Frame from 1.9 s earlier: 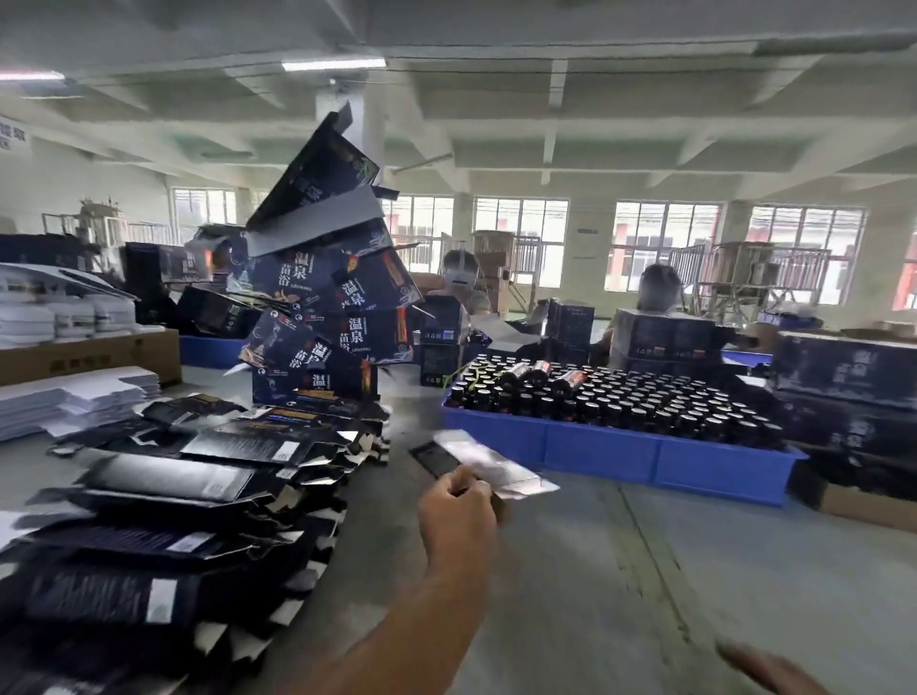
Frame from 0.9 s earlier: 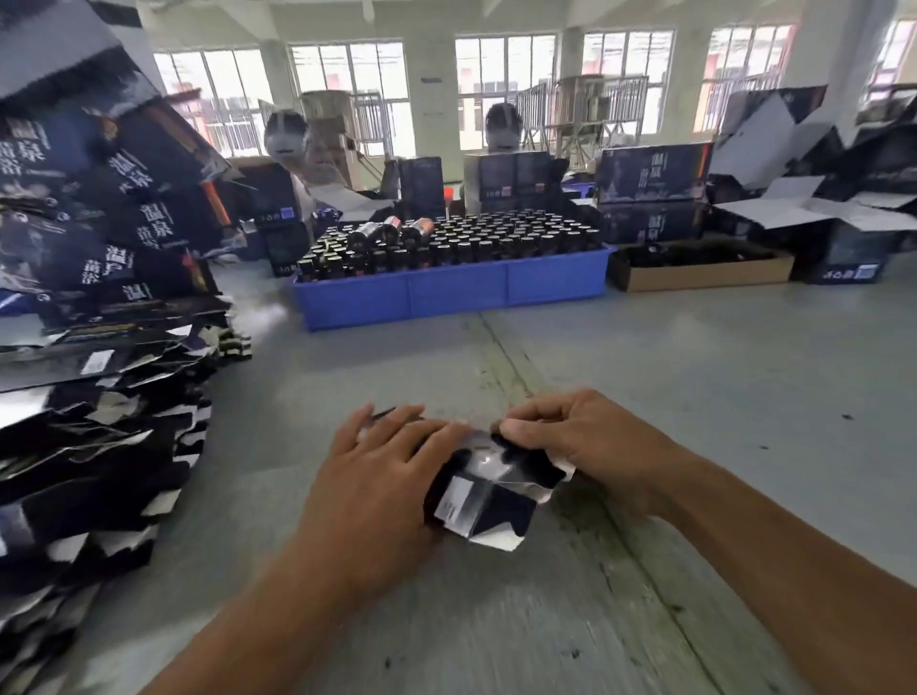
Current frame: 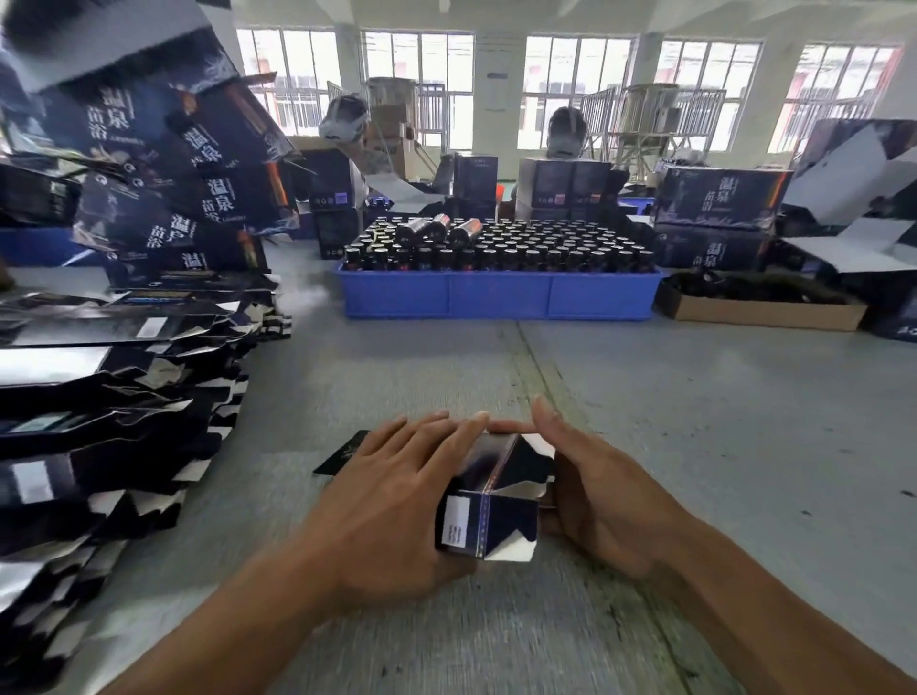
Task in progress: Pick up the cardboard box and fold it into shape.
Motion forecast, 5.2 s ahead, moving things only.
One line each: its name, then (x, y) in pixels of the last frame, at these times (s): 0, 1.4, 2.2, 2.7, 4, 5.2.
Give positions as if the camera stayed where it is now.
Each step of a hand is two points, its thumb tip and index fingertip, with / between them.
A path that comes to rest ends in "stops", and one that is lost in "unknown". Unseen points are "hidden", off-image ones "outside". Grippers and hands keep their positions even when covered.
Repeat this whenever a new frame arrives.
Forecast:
small black cardboard box: (451, 484) (459, 454) (458, 445) (452, 434) (452, 430) (459, 435)
left hand: (503, 563)/(489, 402) (493, 552)/(444, 361) (481, 507)/(465, 392) (474, 487)/(494, 401) (455, 486)/(481, 411) (467, 493)/(470, 374)
right hand: (528, 396)/(482, 427) (557, 390)/(549, 367) (524, 441)/(501, 398) (524, 428)/(516, 386) (521, 437)/(498, 401) (506, 440)/(509, 415)

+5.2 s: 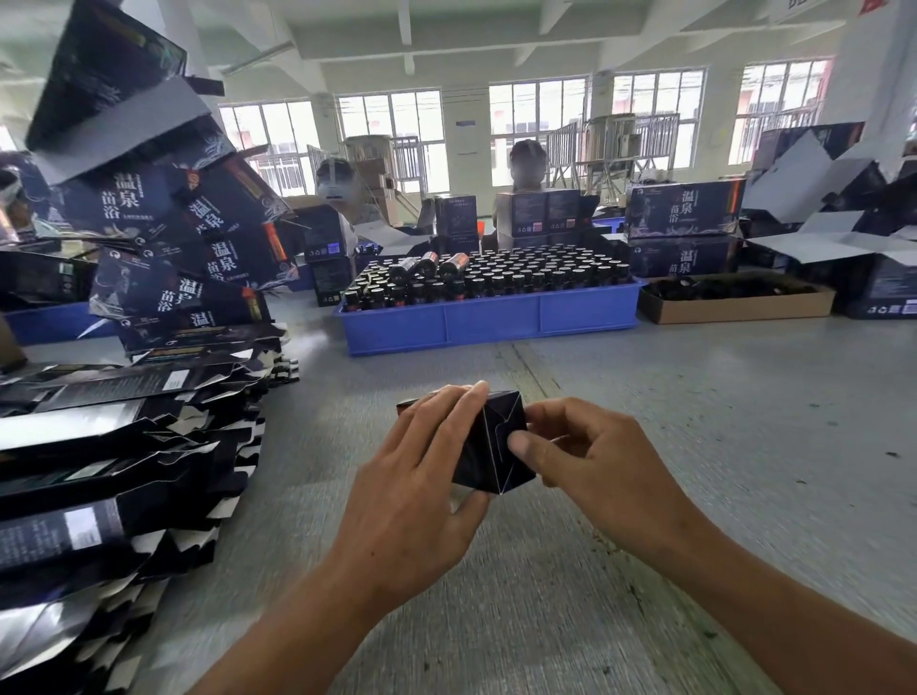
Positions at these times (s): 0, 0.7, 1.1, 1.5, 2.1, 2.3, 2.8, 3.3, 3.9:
small black cardboard box: (470, 438) (471, 440) (485, 408) (481, 449) (487, 470) (490, 472) (486, 473) (486, 475) (491, 457)
left hand: (484, 494)/(474, 382) (491, 494)/(498, 388) (424, 394)/(369, 352) (453, 417)/(434, 362) (446, 396)/(467, 389) (451, 403)/(471, 391) (455, 411)/(456, 408) (454, 408)/(443, 360) (476, 440)/(470, 381)
right hand: (512, 437)/(513, 415) (499, 455)/(506, 393) (527, 489)/(513, 436) (523, 428)/(527, 361) (537, 405)/(499, 383) (540, 409)/(527, 371) (538, 406)/(515, 385) (537, 406)/(517, 390) (512, 432)/(508, 361)

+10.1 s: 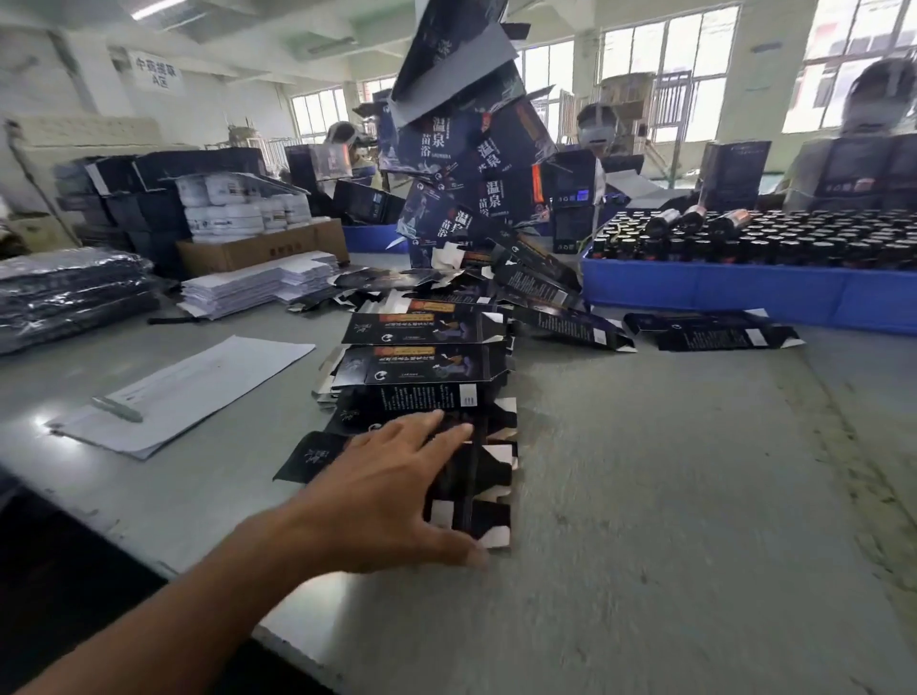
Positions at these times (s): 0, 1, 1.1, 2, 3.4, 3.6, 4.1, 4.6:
small black cardboard box: hidden hidden hidden (748, 389) (713, 406) (713, 400) (694, 399) (681, 387)

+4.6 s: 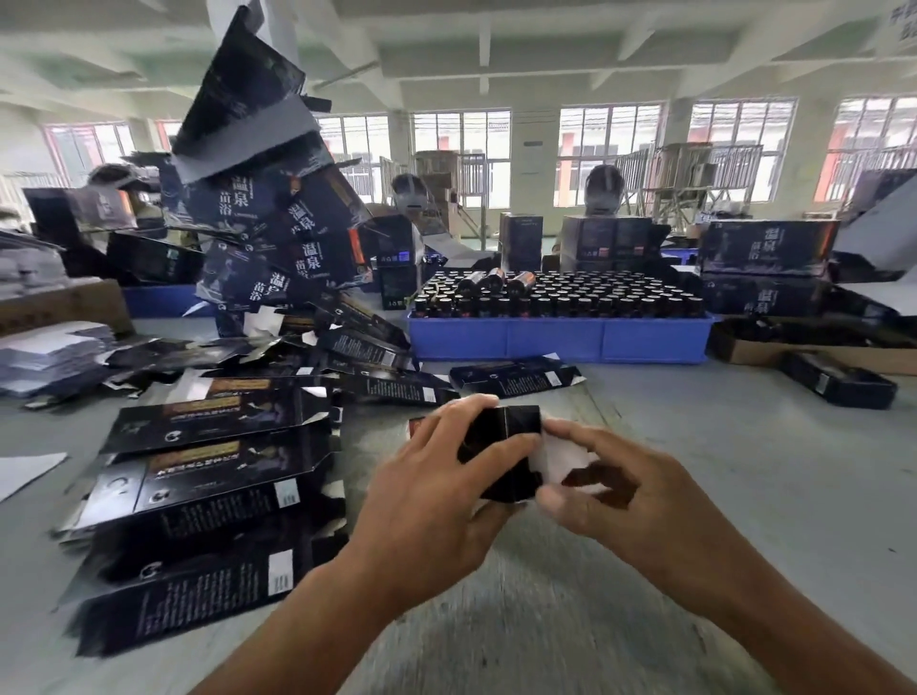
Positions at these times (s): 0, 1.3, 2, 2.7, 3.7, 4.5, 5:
small black cardboard box: (490, 453) (526, 467) (524, 429) (544, 495) (547, 504) (549, 500) (509, 463)
left hand: (518, 497)/(528, 433) (552, 517)/(532, 399) (508, 497)/(534, 396) (524, 465)/(526, 406) (512, 444)/(529, 414) (508, 448)/(529, 413) (483, 442)/(475, 408)
right hand: (535, 491)/(534, 418) (560, 465)/(563, 457) (559, 466)/(585, 403) (581, 449)/(571, 382) (597, 427)/(588, 412) (589, 443)/(569, 424) (508, 548)/(518, 448)

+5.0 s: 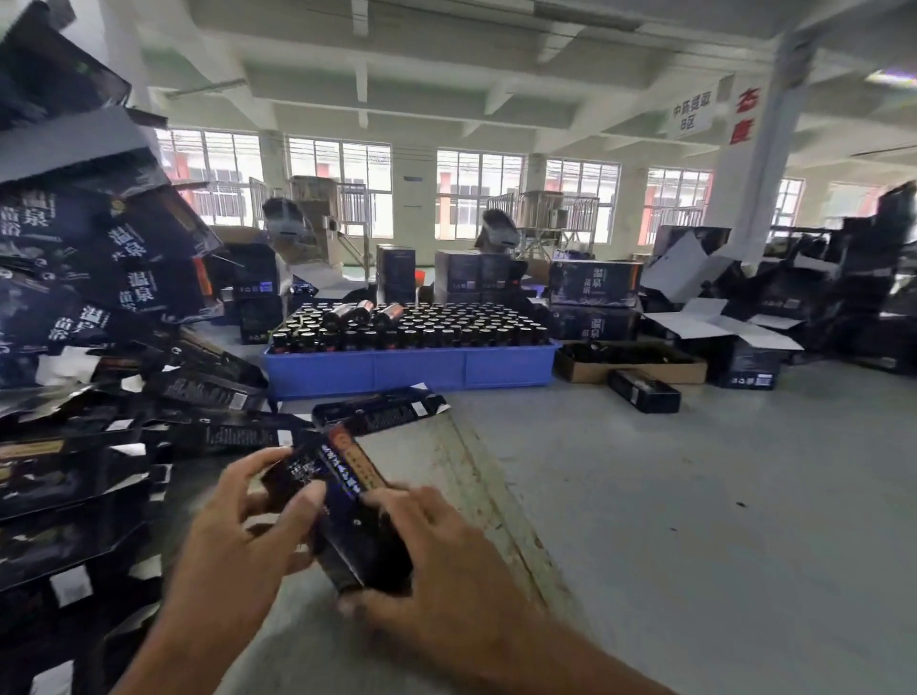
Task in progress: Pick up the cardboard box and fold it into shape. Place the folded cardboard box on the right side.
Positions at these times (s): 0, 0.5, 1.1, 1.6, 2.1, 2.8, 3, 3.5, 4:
couple of flat black cartons: (380, 410) (380, 410) (380, 410) (380, 410) (380, 410) (383, 406) (385, 413) (389, 413) (440, 430)

